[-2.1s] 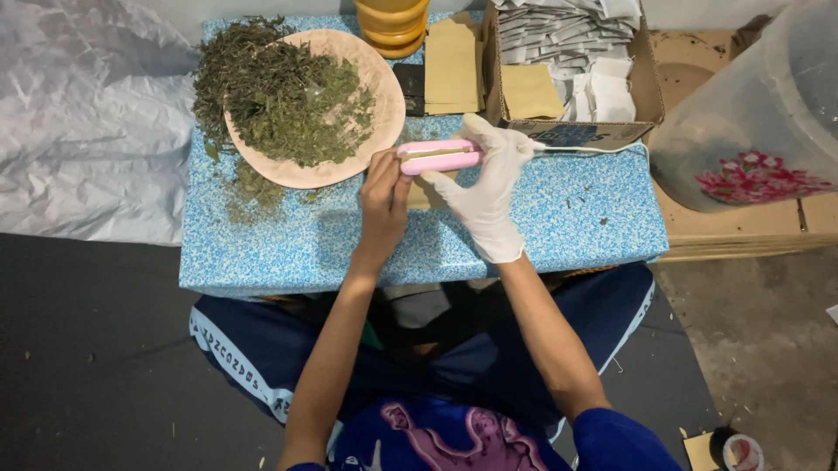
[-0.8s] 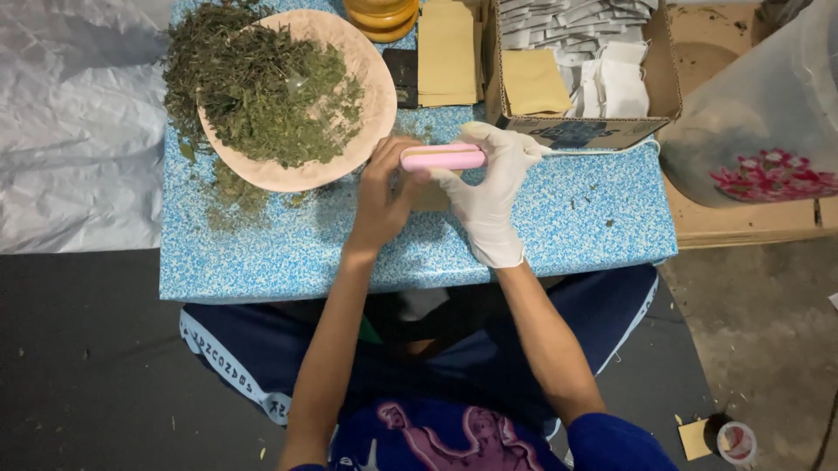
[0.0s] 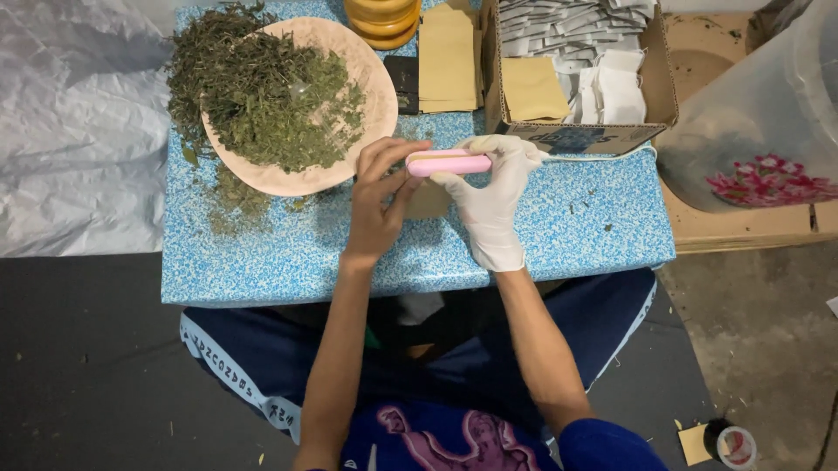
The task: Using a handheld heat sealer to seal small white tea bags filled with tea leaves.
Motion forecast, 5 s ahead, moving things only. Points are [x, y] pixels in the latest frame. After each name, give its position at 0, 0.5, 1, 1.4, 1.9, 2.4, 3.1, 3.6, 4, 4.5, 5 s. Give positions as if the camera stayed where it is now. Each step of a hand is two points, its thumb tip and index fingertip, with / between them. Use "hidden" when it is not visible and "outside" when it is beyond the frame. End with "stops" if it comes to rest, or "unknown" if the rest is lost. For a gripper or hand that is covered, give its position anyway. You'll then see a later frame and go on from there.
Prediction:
pink handheld heat sealer: [465, 162] [470, 163] [474, 159] [479, 154] [467, 161] [457, 182] [449, 177] stops
tan paper pouch: [428, 196] [427, 192] [421, 189] [408, 184] [333, 171] [386, 162] [535, 47] [533, 62] [530, 73] [544, 70] [528, 68]
left hand: [423, 168]/[437, 171] [423, 169]/[434, 181] [416, 171]/[424, 184] [395, 174]/[406, 181] [307, 175]/[324, 162] [362, 155]/[373, 147] [533, 59]/[528, 24] [543, 72]/[541, 53] [540, 69]/[531, 77] [578, 75]/[575, 60] [674, 77]/[614, 97]
right hand: [431, 180]/[474, 153] [435, 173]/[490, 159] [437, 170]/[494, 160] [441, 167]/[498, 161] [428, 186]/[470, 162] [466, 171]/[477, 159] [591, 53]/[579, 38] [567, 54]/[569, 45] [570, 46]/[576, 31] [647, 63]/[641, 51] [645, 73]/[662, 49]

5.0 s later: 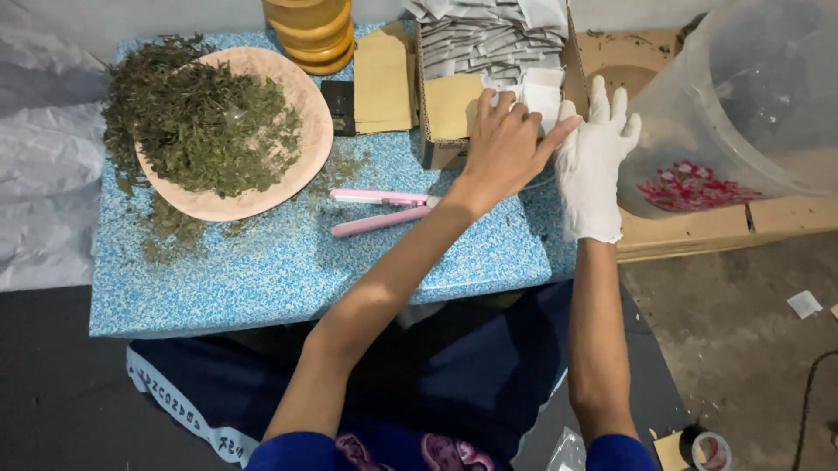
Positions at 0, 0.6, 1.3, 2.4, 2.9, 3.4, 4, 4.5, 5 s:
pink handheld heat sealer: [390, 209] [390, 209] [390, 209] [390, 209] [390, 209] [390, 209] [390, 209] [390, 209] [378, 198]
white tea bag with string: hidden [557, 104] [384, 146] [312, 214] [317, 219] [330, 205] [329, 195] [299, 170] [298, 178]
left hand: [574, 126]/[532, 141] [567, 112]/[557, 106] [331, 202]/[362, 161] [310, 216]/[309, 189] [302, 198]/[311, 198] [272, 183]/[280, 185] [303, 184]/[304, 187] [279, 173]/[280, 177] [275, 177]/[277, 177]
right hand: [560, 117]/[574, 94] [576, 115]/[597, 82] [404, 173]/[405, 145] [334, 201]/[336, 216] [329, 203]/[333, 219] [350, 190]/[353, 218] [358, 185]/[344, 155] [319, 225]/[345, 150] [319, 235]/[350, 180]

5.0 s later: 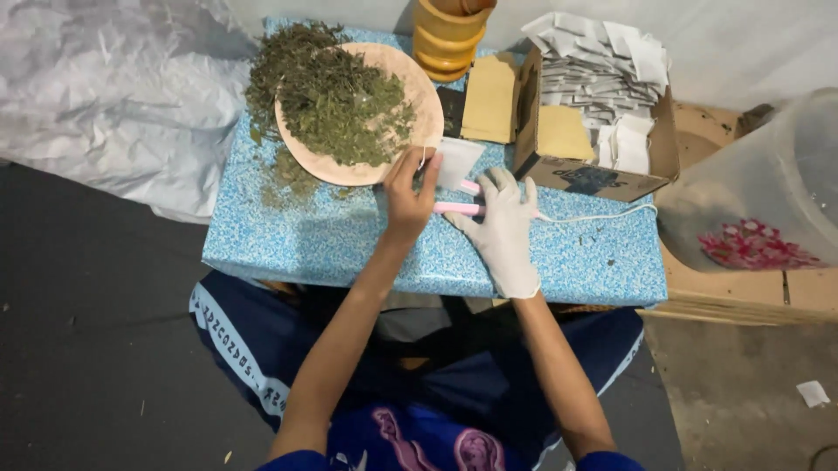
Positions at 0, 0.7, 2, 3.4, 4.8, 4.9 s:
pink handheld heat sealer: [474, 201] [510, 147] [468, 181] [474, 196] [486, 188] [487, 188]
white tea bag with string: [457, 161] [453, 153] [437, 187] [450, 207] [457, 201] [458, 201]
left hand: [439, 156]/[439, 157] [435, 144]/[439, 139] [410, 175]/[426, 172] [464, 205]/[455, 174] [452, 188]/[444, 184] [453, 189]/[443, 187]
right hand: [442, 216]/[480, 175] [478, 147]/[506, 147] [430, 190]/[467, 178] [499, 158]/[472, 159] [512, 152]/[488, 158] [512, 151]/[489, 159]

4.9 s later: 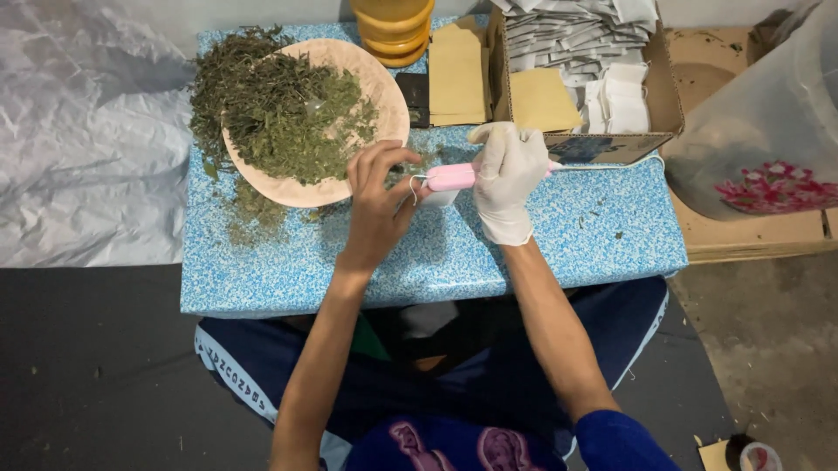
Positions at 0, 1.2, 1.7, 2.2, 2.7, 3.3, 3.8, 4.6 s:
pink handheld heat sealer: [471, 175] [484, 172] [490, 172] [492, 172] [510, 163] [501, 164] [468, 173] [462, 180]
white tea bag with string: [441, 196] [434, 190] [428, 188] [426, 187] [405, 174] [413, 182] [435, 187] [435, 200]
left hand: [433, 183]/[422, 184] [431, 181]/[412, 189] [423, 178]/[405, 187] [421, 176]/[404, 184] [397, 169]/[383, 182] [404, 174]/[386, 191] [428, 183]/[410, 190] [429, 187]/[417, 191]
right hand: [491, 132]/[469, 142] [512, 126]/[483, 146] [523, 123]/[490, 145] [523, 125]/[493, 149] [563, 123]/[518, 147] [541, 131]/[510, 167] [490, 151]/[469, 160] [475, 145]/[468, 166]

